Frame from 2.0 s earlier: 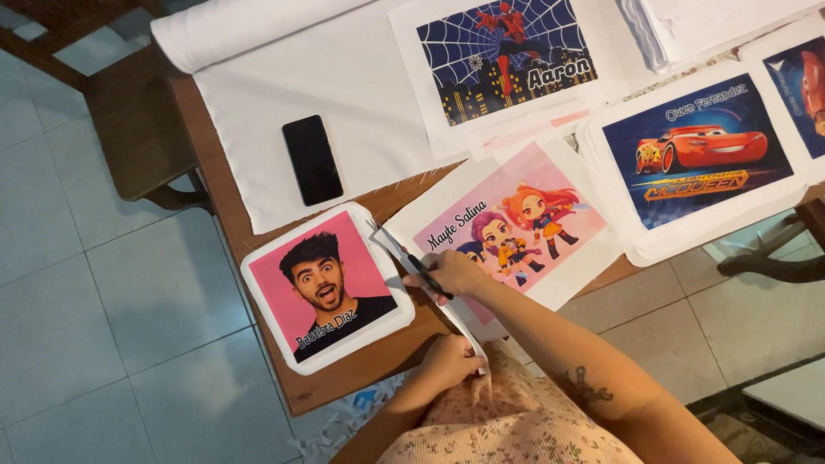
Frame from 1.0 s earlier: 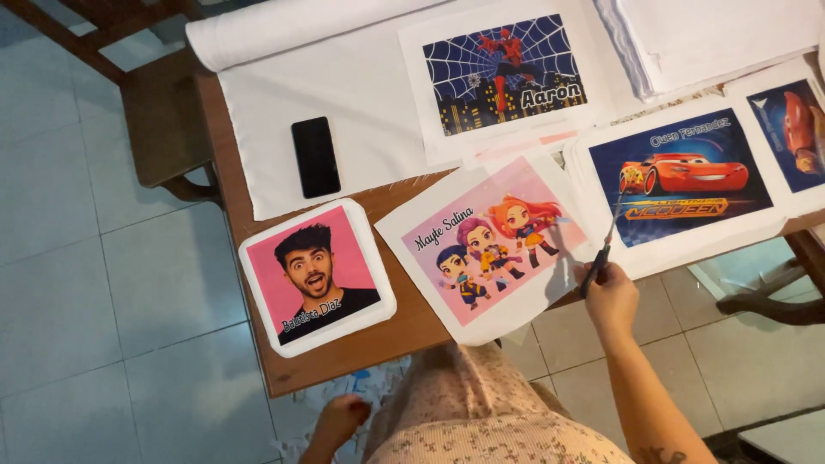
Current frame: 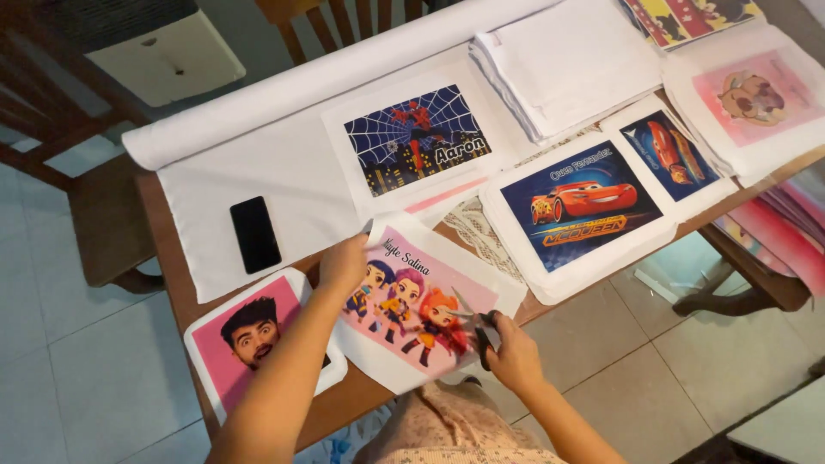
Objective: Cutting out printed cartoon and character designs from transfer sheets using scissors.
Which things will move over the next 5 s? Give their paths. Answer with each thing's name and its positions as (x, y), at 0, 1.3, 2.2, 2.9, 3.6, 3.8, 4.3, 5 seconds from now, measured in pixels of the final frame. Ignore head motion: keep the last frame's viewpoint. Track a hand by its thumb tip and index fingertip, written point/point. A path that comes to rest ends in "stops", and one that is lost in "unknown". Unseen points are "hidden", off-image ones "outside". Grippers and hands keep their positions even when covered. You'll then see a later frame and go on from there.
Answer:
black-handled scissors: (476, 324) (509, 381) (550, 411) (512, 408) (448, 404) (442, 402) stops
pink "Mayte Salina" cartoon girls sheet: (415, 303) (415, 274) (414, 265) (427, 262) (431, 263) stops
left hand: (355, 252)/(369, 251) (386, 345)/(373, 322) (456, 258)/(448, 226) (376, 304)/(365, 297) (379, 365)/(391, 364) (389, 367)/(396, 373) (408, 365)/(402, 368) (411, 368)/(405, 367)
right hand: (486, 342)/(490, 320) (500, 401)/(506, 400) (537, 427)/(539, 429) (511, 433)/(526, 444) (448, 431)/(458, 443) (439, 428)/(458, 437) (432, 427)/(452, 438) (428, 426)/(449, 435)

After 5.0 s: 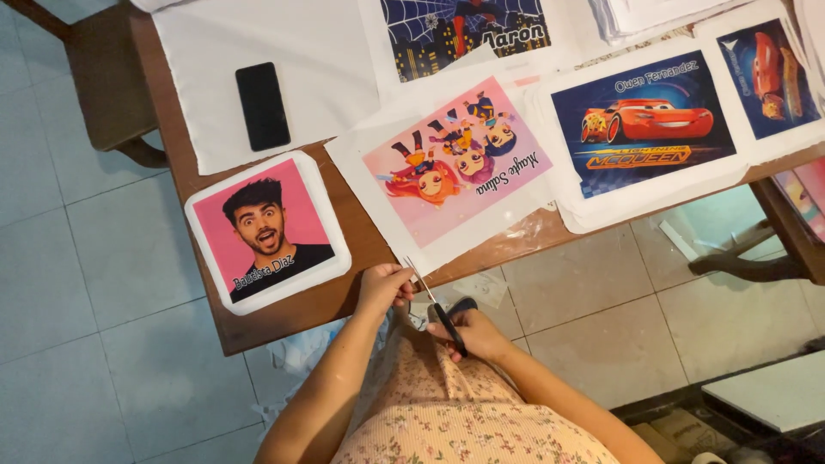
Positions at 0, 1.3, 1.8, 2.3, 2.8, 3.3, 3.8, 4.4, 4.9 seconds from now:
black-handled scissors: (437, 307) (434, 302) (430, 291) (420, 285) (413, 279) (405, 269) (397, 260) (392, 253) (384, 246)
left hand: (414, 272)/(408, 272) (413, 273)/(409, 276) (415, 276)/(410, 280) (415, 283)/(412, 287) (410, 287)/(414, 288) (410, 287)/(416, 285) (408, 290)/(415, 291) (402, 293)/(410, 290) (400, 290)/(407, 293)
right hand: (424, 328)/(444, 340) (426, 330)/(447, 342) (421, 323)/(445, 336) (411, 316)/(438, 328) (404, 309)/(430, 320) (406, 298)/(417, 313) (406, 290)/(411, 305) (399, 281)/(407, 300) (393, 274)/(398, 288)

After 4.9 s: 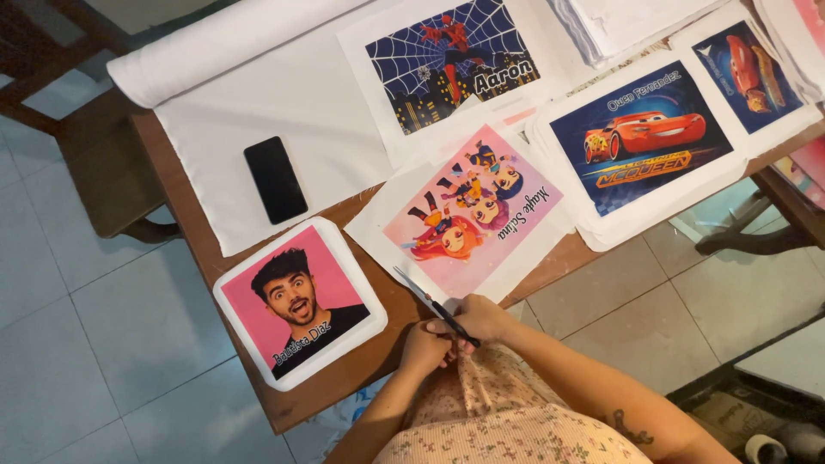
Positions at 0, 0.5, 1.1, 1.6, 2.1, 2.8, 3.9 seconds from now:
black-handled scissors: (431, 303) (421, 295) (412, 286) (404, 281) (395, 274) (381, 262) (373, 253)
right hand: (444, 330)/(452, 344) (415, 323)/(441, 331) (407, 314)/(432, 321) (401, 308)/(425, 312) (388, 296)/(419, 307) (369, 283)/(401, 290) (354, 270)/(389, 278)

